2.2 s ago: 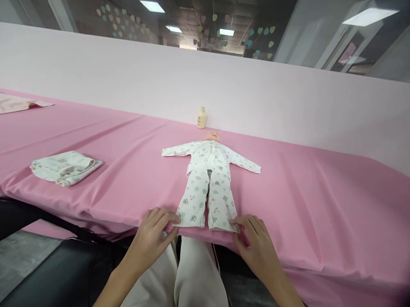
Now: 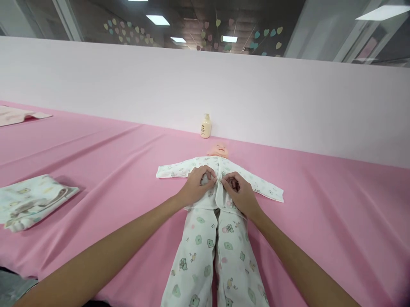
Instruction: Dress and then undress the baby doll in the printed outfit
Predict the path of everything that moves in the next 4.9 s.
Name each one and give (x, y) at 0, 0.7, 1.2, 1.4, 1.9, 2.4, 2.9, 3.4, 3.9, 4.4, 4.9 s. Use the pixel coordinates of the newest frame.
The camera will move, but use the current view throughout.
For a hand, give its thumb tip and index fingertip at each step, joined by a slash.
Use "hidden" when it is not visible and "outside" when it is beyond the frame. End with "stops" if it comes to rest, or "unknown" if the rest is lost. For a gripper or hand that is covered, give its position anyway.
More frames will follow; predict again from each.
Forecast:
left hand: (214, 178)/(214, 177) (216, 178)/(215, 177) (221, 180)/(218, 178) (213, 172)/(212, 171) (184, 172)/(182, 164) (180, 172)/(172, 165) (224, 171)/(218, 178) (224, 177)/(218, 180) stops
right hand: (222, 179)/(224, 181) (221, 183)/(221, 179) (223, 178)/(222, 179) (239, 171)/(238, 170) (264, 183)/(260, 180) (262, 183)/(265, 182) (226, 178)/(226, 180) (223, 180)/(223, 183) stops

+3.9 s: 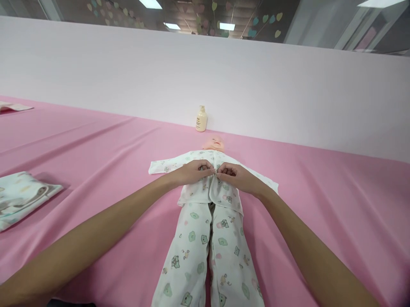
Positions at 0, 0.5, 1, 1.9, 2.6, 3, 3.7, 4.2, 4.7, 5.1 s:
left hand: (219, 172)/(212, 175) (221, 172)/(212, 175) (221, 173)/(212, 175) (219, 172)/(214, 174) (220, 173)/(215, 174) (220, 158)/(211, 162) (219, 158)/(215, 162) (219, 159)/(216, 163) (220, 159)/(215, 162) (220, 159)/(212, 164)
right hand: (216, 174)/(219, 178) (215, 175)/(220, 177) (216, 174)/(218, 177) (219, 174)/(220, 174) (216, 175)/(219, 174) (220, 157)/(221, 157) (219, 161)/(219, 163) stops

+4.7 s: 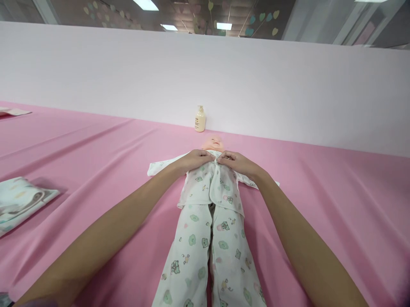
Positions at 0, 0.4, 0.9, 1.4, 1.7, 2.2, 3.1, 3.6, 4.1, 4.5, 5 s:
left hand: (219, 159)/(214, 163) (219, 159)/(211, 164) (217, 158)/(213, 162) (217, 149)/(212, 155) (214, 151)/(214, 154) (215, 152)/(213, 156) (216, 152)/(211, 157) (213, 153)/(209, 157) (213, 153)/(210, 157) (217, 151)/(212, 157) (217, 150)/(213, 155)
right hand: (216, 159)/(220, 164) (218, 160)/(219, 164) (217, 159)/(220, 159) (214, 150)/(217, 152) (215, 152)/(216, 154) (216, 152)/(217, 155) (217, 152)/(217, 153) stops

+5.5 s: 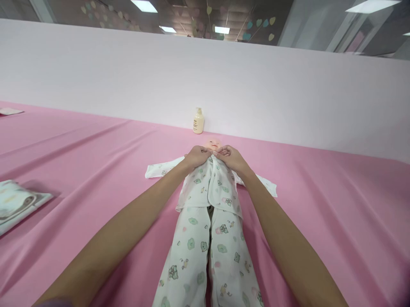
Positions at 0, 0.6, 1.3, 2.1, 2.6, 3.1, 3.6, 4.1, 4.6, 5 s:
white printed baby shirt: (211, 182) (211, 181) (211, 180) (211, 180) (211, 175) stops
left hand: (215, 152)/(212, 156) (214, 150)/(213, 153) (205, 207)/(203, 193) (143, 181)/(137, 189) (187, 163)/(181, 160) unknown
right hand: (213, 153)/(217, 152) (214, 153)/(217, 152) (214, 209)/(225, 202) (286, 206)/(302, 216) (255, 176)/(256, 175) (241, 157)/(243, 160) (254, 172)/(260, 181) (267, 192)/(273, 201) (266, 194)/(268, 194) (273, 197)/(273, 191)

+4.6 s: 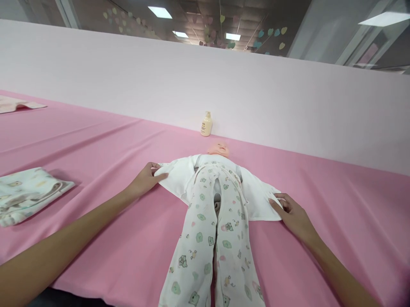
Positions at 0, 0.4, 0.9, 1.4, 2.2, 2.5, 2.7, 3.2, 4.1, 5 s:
left hand: (168, 173)/(160, 170) (160, 175)/(157, 169) (194, 157)/(194, 161) (185, 155)/(178, 162) (185, 156)/(180, 154) (183, 161)/(178, 159) (182, 162)/(175, 164) (185, 158)/(184, 155) (165, 176)/(158, 177) (206, 176)/(201, 162)
right hand: (271, 199)/(272, 199) (277, 202)/(278, 197) (245, 172)/(240, 169) (256, 171)/(253, 177) (258, 172)/(259, 173) (257, 174)/(258, 175) (257, 174)/(258, 175) (254, 174)/(254, 175) (269, 201)/(277, 204) (241, 183)/(243, 172)

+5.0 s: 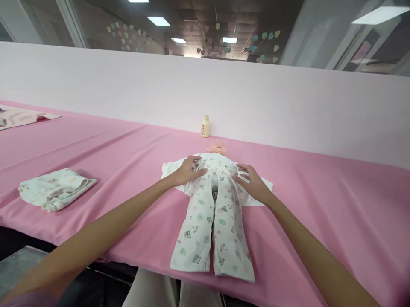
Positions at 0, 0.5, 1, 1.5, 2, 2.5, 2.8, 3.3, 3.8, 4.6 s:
white printed baby pants: (214, 215) (213, 218) (213, 220) (213, 225) (212, 231) (213, 230) (213, 235) (213, 236) (214, 240) (213, 245)
left hand: (205, 170)/(201, 159) (209, 175)/(201, 171) (202, 189)/(195, 176) (201, 203)/(196, 190) (203, 212)/(193, 200) (202, 233)/(193, 208) (206, 234)/(194, 217) (208, 253)/(201, 217) (206, 265)/(200, 232) (192, 261)/(202, 253)
right hand: (234, 175)/(237, 167) (226, 177)/(231, 180) (227, 193)/(231, 184) (225, 201)/(232, 191) (220, 211)/(232, 206) (223, 231)/(234, 211) (221, 233)/(235, 221) (221, 254)/(231, 225) (221, 271)/(233, 243) (226, 267)/(227, 253)

